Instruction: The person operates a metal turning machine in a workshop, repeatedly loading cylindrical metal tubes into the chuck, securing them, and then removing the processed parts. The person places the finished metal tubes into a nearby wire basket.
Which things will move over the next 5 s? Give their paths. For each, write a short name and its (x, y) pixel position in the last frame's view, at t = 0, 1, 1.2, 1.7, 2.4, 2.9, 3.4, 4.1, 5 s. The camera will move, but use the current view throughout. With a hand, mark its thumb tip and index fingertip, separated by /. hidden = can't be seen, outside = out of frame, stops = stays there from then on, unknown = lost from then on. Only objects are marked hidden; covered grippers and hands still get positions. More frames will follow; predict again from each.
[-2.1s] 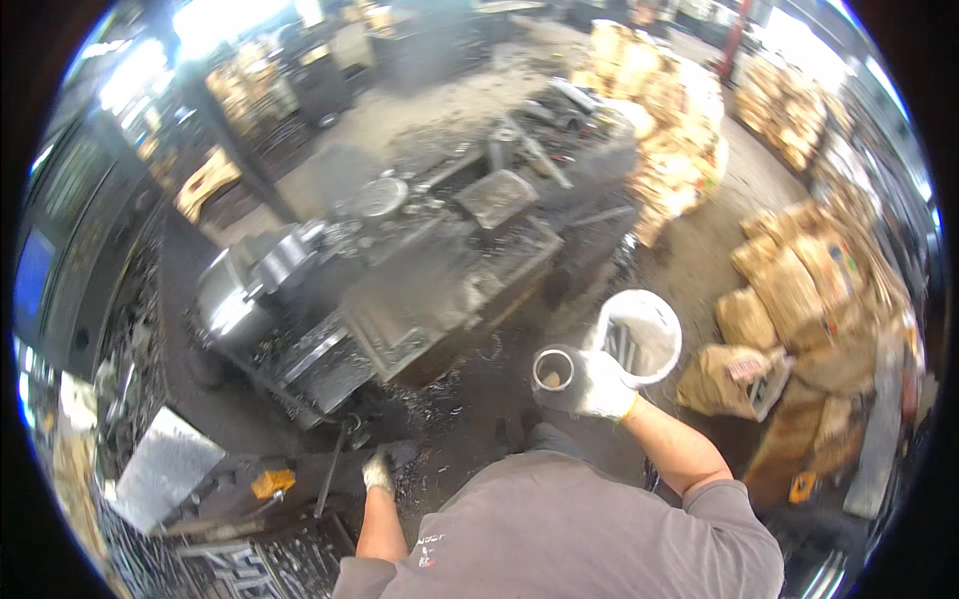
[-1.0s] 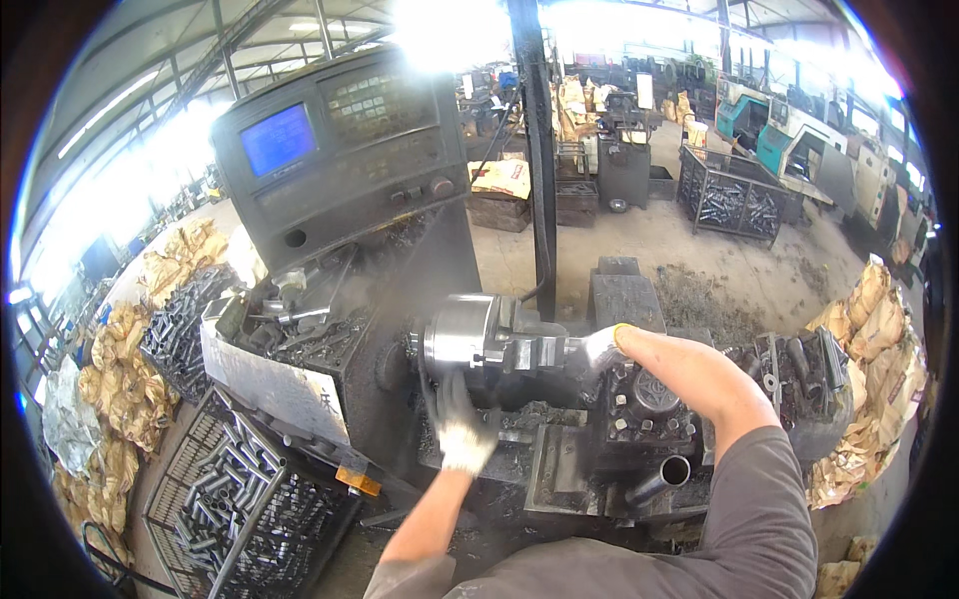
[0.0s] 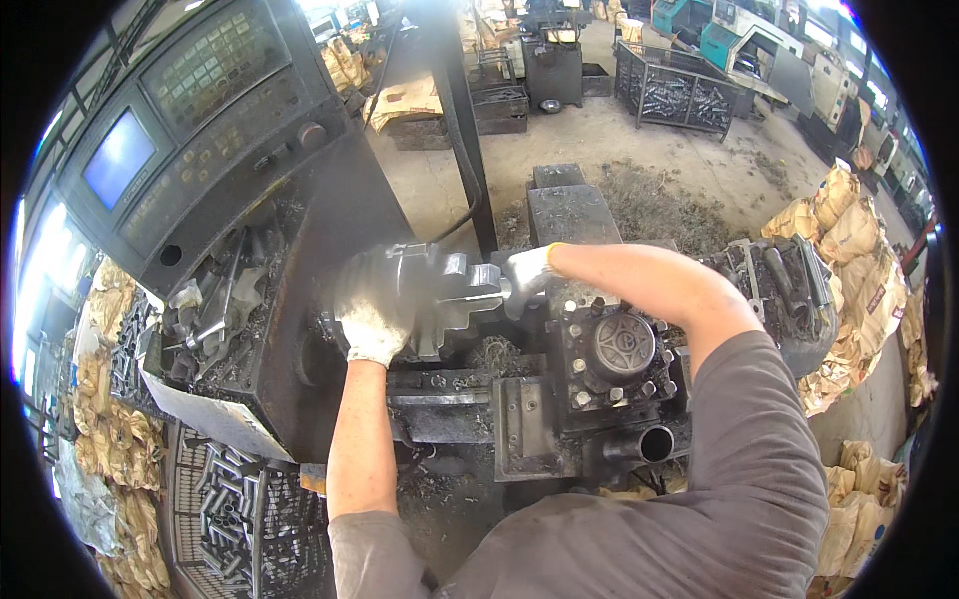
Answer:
steel tube: (638, 445) (638, 445) (638, 445) (638, 445) (548, 501) (460, 438) (489, 286) (515, 286) (514, 294)
steel tube: (498, 285) (508, 471) (535, 451) (705, 530) hidden hidden hidden hidden hidden
split metal sleeve half: hidden (504, 451) (508, 466) (532, 445) (532, 445) (527, 415) hidden hidden hidden
split metal sleeve half: hidden hidden hidden (477, 449) (500, 496) (449, 439) hidden hidden hidden
left hand: (410, 290)/(383, 246) (527, 441)/(516, 422) (502, 440)/(512, 436) (473, 419)/(496, 414) (494, 456)/(522, 460) (429, 394)/(465, 394) (496, 445)/(503, 436) (317, 492)/(332, 487) (313, 486)/(292, 482)
right hand: (523, 318)/(521, 303) (515, 500)/(517, 488) (545, 496)/(555, 483) (704, 542)/(714, 537) (562, 497)/(549, 469) (522, 432)/(530, 414) (544, 304)/(519, 244) (540, 311)/(527, 286) (584, 365)/(568, 319)

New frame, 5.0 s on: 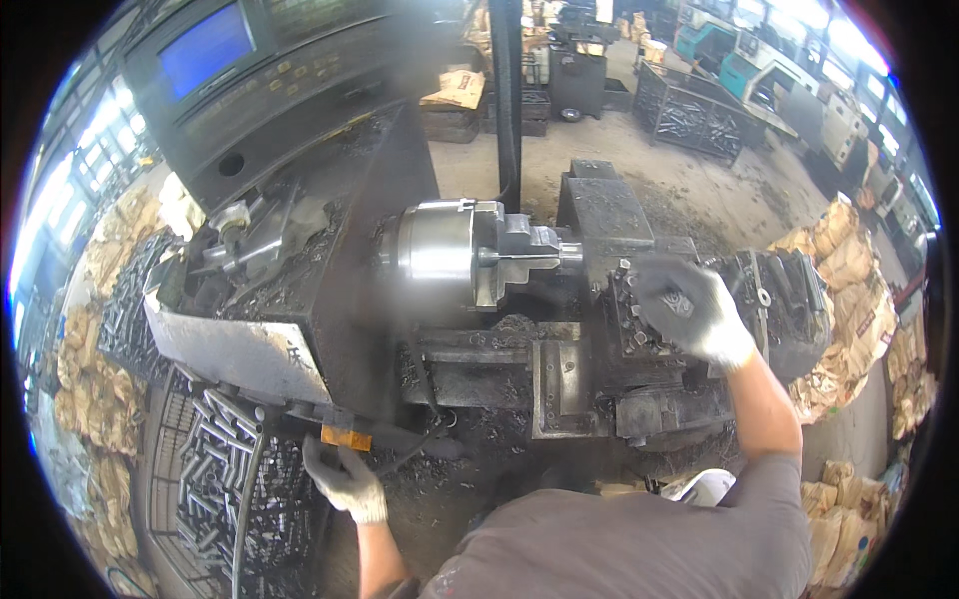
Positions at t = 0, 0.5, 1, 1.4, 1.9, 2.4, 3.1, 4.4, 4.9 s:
left hand: (336, 444)/(310, 439) (360, 135)/(334, 91) (423, 544)/(414, 535) outside outside outside outside unknown
right hand: (644, 303)/(635, 261) (696, 366)/(691, 331) (592, 451)/(565, 437) (413, 596)/(414, 591) (448, 550)/(448, 544) (433, 546)/(431, 539) outside unknown

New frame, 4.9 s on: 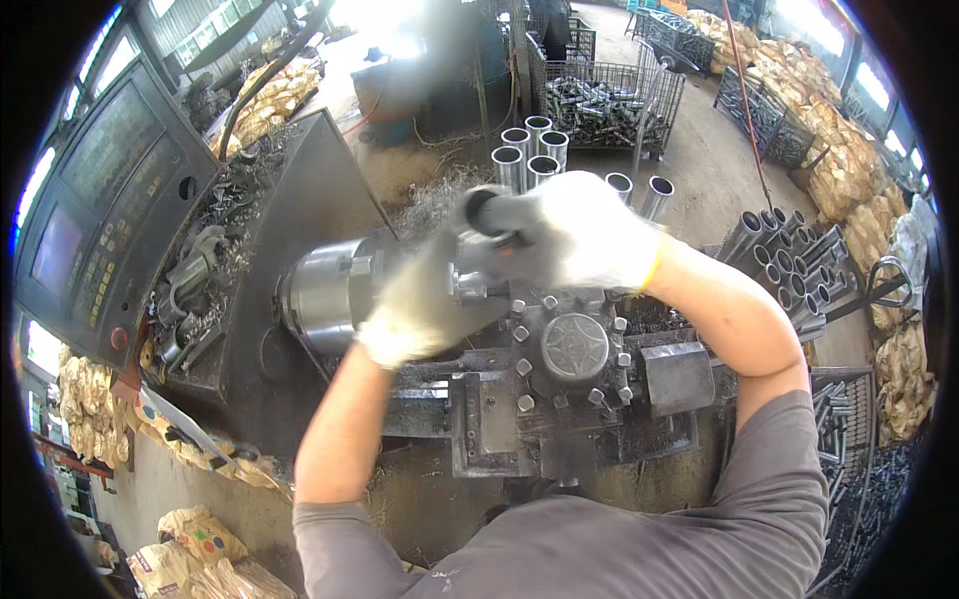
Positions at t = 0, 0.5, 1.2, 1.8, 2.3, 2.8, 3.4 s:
steel tube: (491, 222) (409, 375) (478, 416) (478, 416) (473, 416) (380, 441) (408, 424)
steel tube: (468, 284) (468, 281) (446, 360) (464, 451) (586, 444) (596, 442) (596, 442)
split metal sleeve half: hidden hidden hidden (458, 472) (488, 463) (473, 440) (427, 463)
left hand: (459, 298)/(437, 218) (446, 375)/(425, 360) (444, 479)/(422, 419) (433, 438)/(450, 433) (493, 430)/(460, 383) (328, 405)/(373, 390) (473, 388)/(491, 381)
right hand: (503, 252)/(503, 228) (483, 304)/(478, 294) (513, 400)/(510, 351) (485, 500)/(496, 486) (561, 463)/(576, 430) (484, 453)/(486, 435) (422, 496)/(432, 428)

